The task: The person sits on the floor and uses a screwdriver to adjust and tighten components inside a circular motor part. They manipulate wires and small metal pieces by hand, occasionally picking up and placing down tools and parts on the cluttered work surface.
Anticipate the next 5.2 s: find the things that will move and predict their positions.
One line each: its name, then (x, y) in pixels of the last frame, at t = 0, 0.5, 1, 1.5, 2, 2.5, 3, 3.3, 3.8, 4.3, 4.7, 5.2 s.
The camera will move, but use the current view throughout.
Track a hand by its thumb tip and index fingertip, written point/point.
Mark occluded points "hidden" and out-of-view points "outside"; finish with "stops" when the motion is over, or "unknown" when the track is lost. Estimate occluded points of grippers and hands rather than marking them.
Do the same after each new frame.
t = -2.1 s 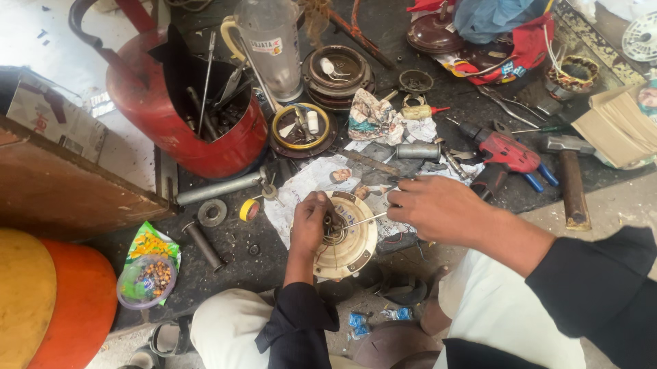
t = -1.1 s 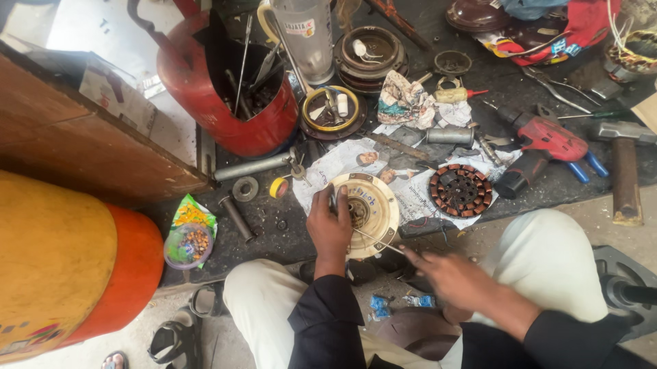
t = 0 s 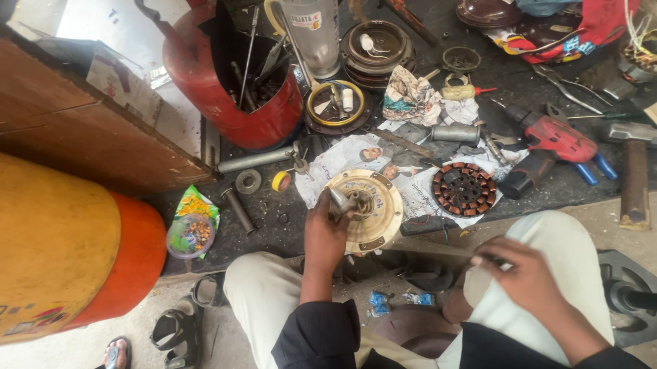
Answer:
long green-handled screwdriver: (457, 253) (435, 226) (426, 233) (427, 200) (395, 169) stops
small silver capacitor with wires: (339, 199) (338, 198) (346, 212) (347, 210) (351, 212) (349, 210) (348, 209) (349, 209) (354, 211) hidden hidden hidden
left hand: (349, 215)/(326, 190) (344, 212)/(328, 185) (330, 207)/(331, 197) (356, 210)/(339, 203) (348, 211)/(341, 197) (351, 228)/(345, 227) (364, 234)/(363, 232) (371, 238)/(367, 232) (384, 230)/(368, 206) (368, 230)/(361, 220) (359, 242)/(370, 225) (370, 227)/(371, 219)
right hand: (476, 263)/(475, 249) (442, 262)/(440, 237) (434, 263)/(430, 244) (425, 234)/(430, 201) (388, 217)/(388, 204) (401, 238)/(398, 229) (380, 235)/(372, 228) (373, 233)/(373, 225) (384, 236)/(377, 233) (393, 197)/(400, 198) (380, 209)/(388, 209) (382, 207)/(386, 223)

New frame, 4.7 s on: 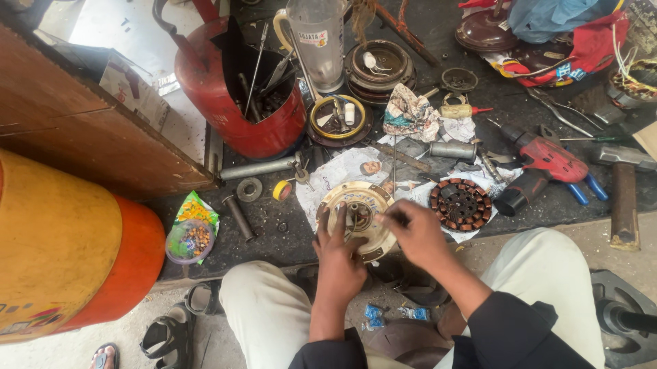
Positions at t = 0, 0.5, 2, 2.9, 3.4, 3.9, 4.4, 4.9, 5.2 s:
left hand: (356, 253)/(367, 236) (367, 239)/(369, 230) (369, 240)/(369, 232) (369, 238)/(368, 233) (369, 240)/(368, 233) (361, 234)/(359, 228) (359, 233)/(354, 226) stops
right hand: (378, 221)/(386, 222) (380, 220)/(383, 235) (382, 239)/(380, 230) (384, 230)/(376, 234) (381, 233)/(375, 236) (379, 224)/(376, 221) (373, 232)/(369, 215) stops

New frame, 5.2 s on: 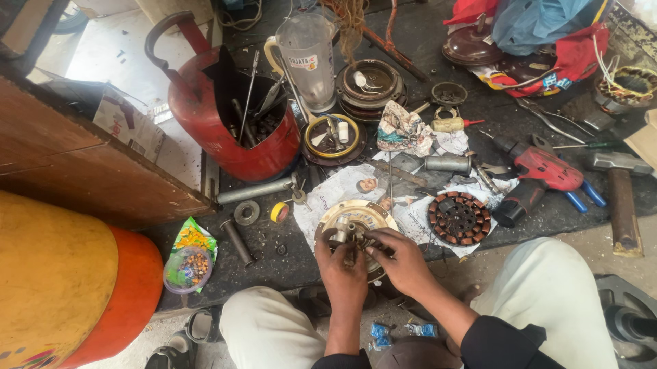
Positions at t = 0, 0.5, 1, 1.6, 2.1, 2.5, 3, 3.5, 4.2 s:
long green-handled screwdriver: (391, 198) (391, 198) (391, 198) (391, 200) (402, 211) (449, 309) (436, 299) stops
right hand: (369, 250)/(366, 233) (371, 253)/(365, 234) (401, 242)/(399, 220) (407, 251)/(395, 213) (397, 246)/(401, 232) (490, 339)/(483, 325) (473, 331)/(467, 319) stops

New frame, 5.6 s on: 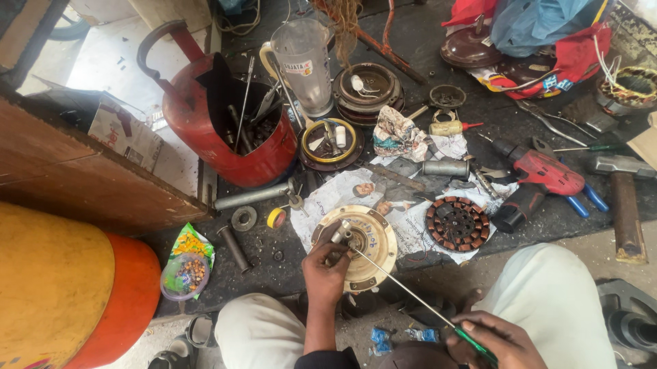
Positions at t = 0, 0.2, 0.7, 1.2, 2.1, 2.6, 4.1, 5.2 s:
left hand: (348, 254)/(347, 249) (349, 254)/(347, 249) (347, 254)/(347, 252) (345, 256)/(346, 258) (349, 253)/(346, 251) (347, 251)/(346, 248) (346, 253)/(343, 254) (357, 253)/(339, 231)
right hand: (469, 326)/(458, 321) (468, 324)/(463, 321) (463, 331)/(463, 322) (463, 321)/(462, 318) (457, 322)/(457, 319) (457, 326)/(458, 321) stops

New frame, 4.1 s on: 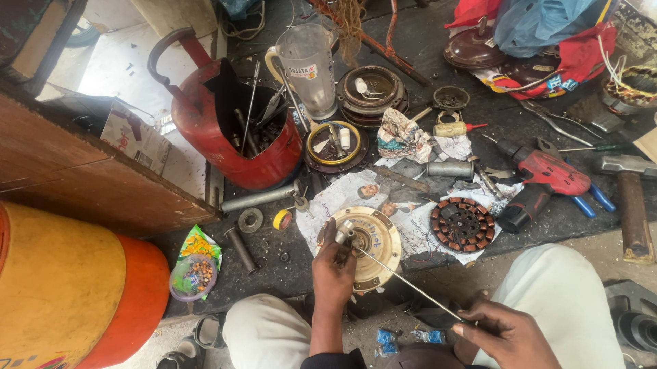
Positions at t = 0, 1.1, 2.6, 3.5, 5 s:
left hand: (352, 254)/(348, 256) (362, 254)/(345, 232) stops
right hand: (462, 329)/(467, 322) (460, 331)/(464, 317) (459, 331)/(458, 333) (459, 336)/(457, 318) (464, 324)/(465, 318)

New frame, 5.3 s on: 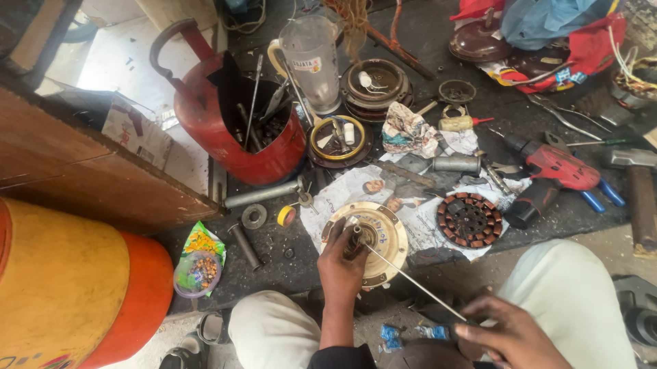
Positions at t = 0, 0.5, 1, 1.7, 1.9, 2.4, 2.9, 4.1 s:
long green-handled screwdriver: (437, 300) (435, 300) (444, 307) (397, 204) stops
left hand: (366, 248)/(353, 227) (362, 246)/(351, 226) (354, 253)/(343, 223) (356, 268)/(351, 265) (363, 270)/(352, 258) (336, 258)/(334, 256) (348, 258)/(345, 255) (346, 255)/(348, 257)
right hand: (462, 330)/(469, 321) (460, 326)/(465, 315) (472, 318)/(463, 327) (399, 261)/(396, 241) (375, 261)/(368, 244) (377, 257)/(376, 257) (375, 252)/(369, 248) (370, 266)/(367, 252)

